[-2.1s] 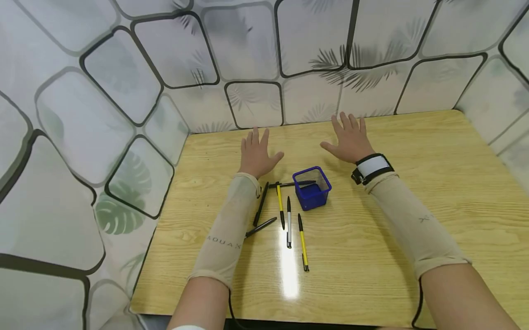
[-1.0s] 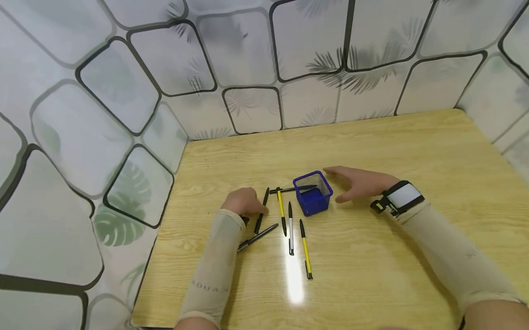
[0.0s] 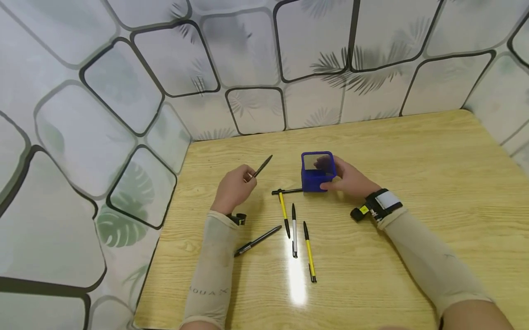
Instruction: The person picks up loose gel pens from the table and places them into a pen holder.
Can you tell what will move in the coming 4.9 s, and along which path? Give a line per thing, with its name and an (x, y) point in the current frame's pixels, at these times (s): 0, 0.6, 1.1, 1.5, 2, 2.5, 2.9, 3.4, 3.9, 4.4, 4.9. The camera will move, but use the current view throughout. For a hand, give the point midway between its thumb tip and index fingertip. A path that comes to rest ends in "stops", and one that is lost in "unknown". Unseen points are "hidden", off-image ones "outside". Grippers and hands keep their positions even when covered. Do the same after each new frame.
blue mesh pen holder: (318, 171) (314, 168) (313, 170) (313, 170) (312, 170) (303, 177) stops
black gel pen: (258, 171) (250, 154) (244, 151) (247, 151) (267, 154) (278, 165) (283, 167) (301, 179) stops
left hand: (256, 177) (247, 159) (241, 156) (244, 154) (258, 160) (268, 167) (273, 168) (278, 169) (273, 188) (273, 205) (271, 207)

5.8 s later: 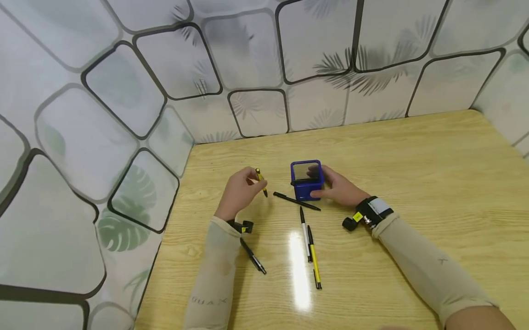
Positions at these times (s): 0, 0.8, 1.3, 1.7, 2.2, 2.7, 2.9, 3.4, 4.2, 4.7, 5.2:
yellow gel pen: (262, 182) (275, 164) (289, 174) (290, 177) (289, 178) (294, 179) (299, 181) stops
black gel pen: (297, 202) (297, 202) (297, 202) (297, 202) (297, 202) (297, 202) (297, 202) (297, 202) (295, 206) (293, 205) (279, 193)
left hand: (263, 181) (271, 169) (287, 177) (288, 178) (286, 177) (284, 175) (280, 174) (279, 190) (275, 208) (272, 207) (266, 184)

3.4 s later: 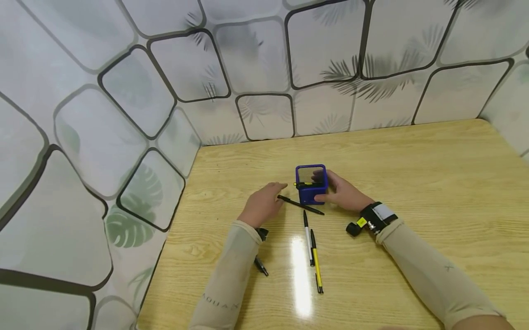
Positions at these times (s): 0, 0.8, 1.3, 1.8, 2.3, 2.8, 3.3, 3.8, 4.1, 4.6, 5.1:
black gel pen: (301, 205) (299, 208) (297, 208) (284, 194) (269, 168) (274, 151) (288, 172) (290, 178) (291, 178) (305, 177) (305, 177)
left hand: (284, 193) (280, 210) (277, 210) (271, 186) (259, 172) (261, 169) (267, 171) (271, 175) (273, 175) (276, 172) (296, 203)

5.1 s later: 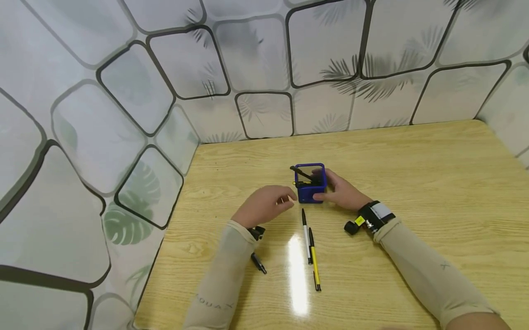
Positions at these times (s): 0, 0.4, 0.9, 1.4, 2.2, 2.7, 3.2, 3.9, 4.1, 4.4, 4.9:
white gel pen: (307, 236) (308, 237) (309, 237) (303, 246) (312, 241) (297, 196) (277, 179) (284, 175) (285, 176) (287, 175) (305, 182)
left hand: (295, 202) (302, 220) (297, 224) (301, 233) (303, 239) (295, 203) (280, 178) (287, 175) stops

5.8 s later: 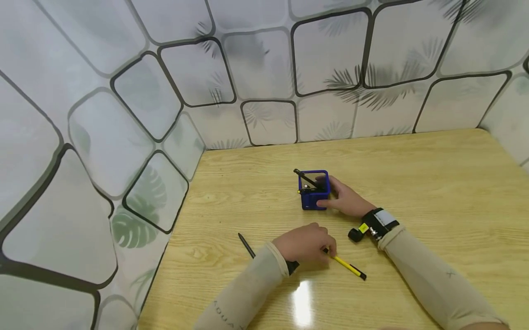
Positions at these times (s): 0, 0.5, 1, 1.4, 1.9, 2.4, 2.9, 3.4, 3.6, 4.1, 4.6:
yellow gel pen: (341, 260) (340, 260) (339, 263) (338, 265) (328, 235) (296, 193) (281, 180) (293, 183) (306, 188) stops
left hand: (330, 261) (330, 258) (330, 259) (327, 261) (320, 240) (300, 198) (285, 181) (294, 181) (291, 175) (287, 193) (253, 230)

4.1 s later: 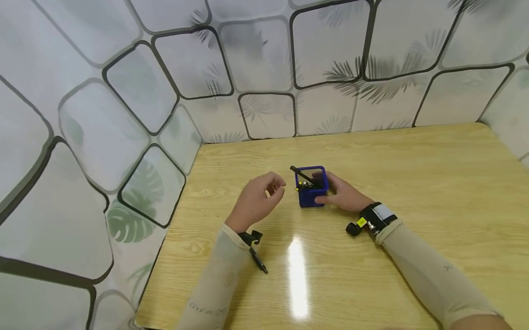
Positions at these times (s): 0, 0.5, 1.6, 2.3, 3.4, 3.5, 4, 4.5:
black pen with silver tip: (256, 258) (256, 258) (255, 251) (259, 198) (289, 164) (290, 166) (303, 175) (303, 175)
left hand: (285, 188) (251, 225) (237, 241) (253, 198) (279, 161) (280, 162) (282, 156) unknown

